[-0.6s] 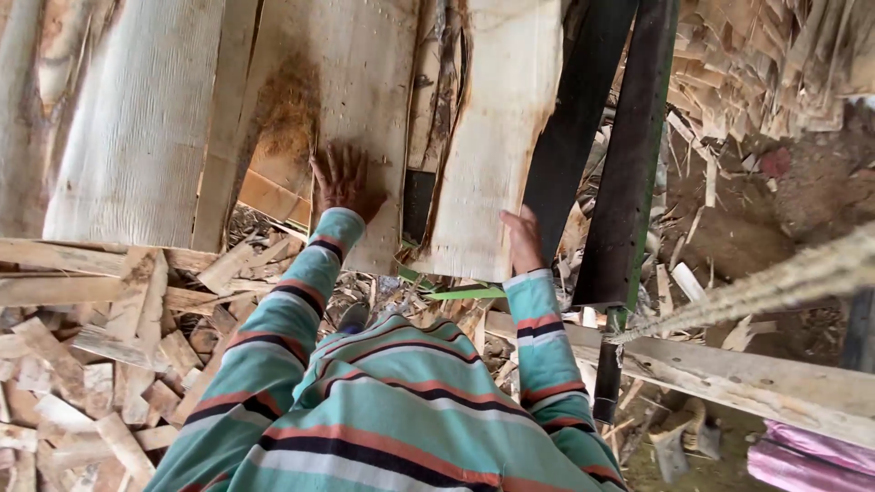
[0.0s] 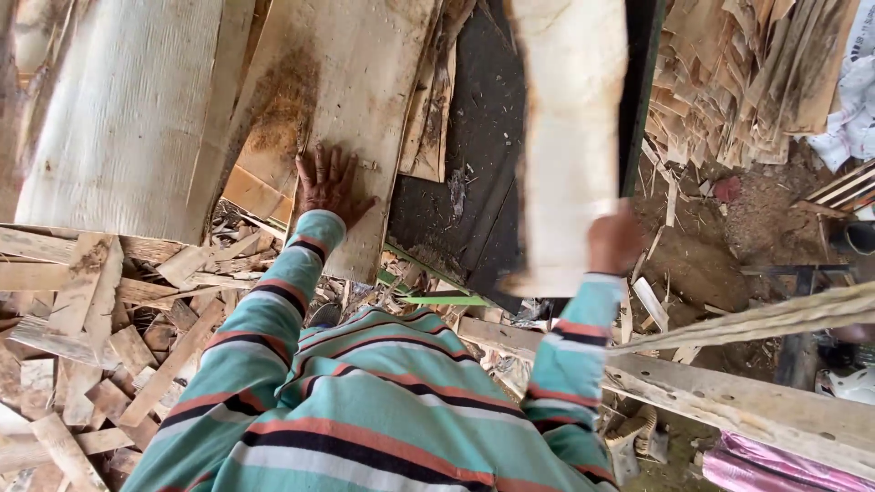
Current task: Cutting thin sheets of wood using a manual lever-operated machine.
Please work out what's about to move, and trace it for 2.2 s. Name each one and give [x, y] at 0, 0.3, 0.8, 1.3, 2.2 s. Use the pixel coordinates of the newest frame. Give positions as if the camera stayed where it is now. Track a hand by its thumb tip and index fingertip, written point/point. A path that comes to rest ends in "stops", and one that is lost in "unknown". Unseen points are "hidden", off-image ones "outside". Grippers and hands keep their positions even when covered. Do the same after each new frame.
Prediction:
narrow pale wood veneer sheet: [571, 130] [576, 127] [535, 123] [510, 118] [501, 194]
left hand: [374, 198]/[351, 153] [374, 200]/[349, 156] [376, 210]/[353, 166] [375, 215]/[353, 171] [409, 265]/[411, 249]
right hand: [609, 216]/[620, 202] [616, 210]/[629, 196] [512, 264]/[521, 257] [485, 211]/[478, 205] [448, 319]/[456, 303]

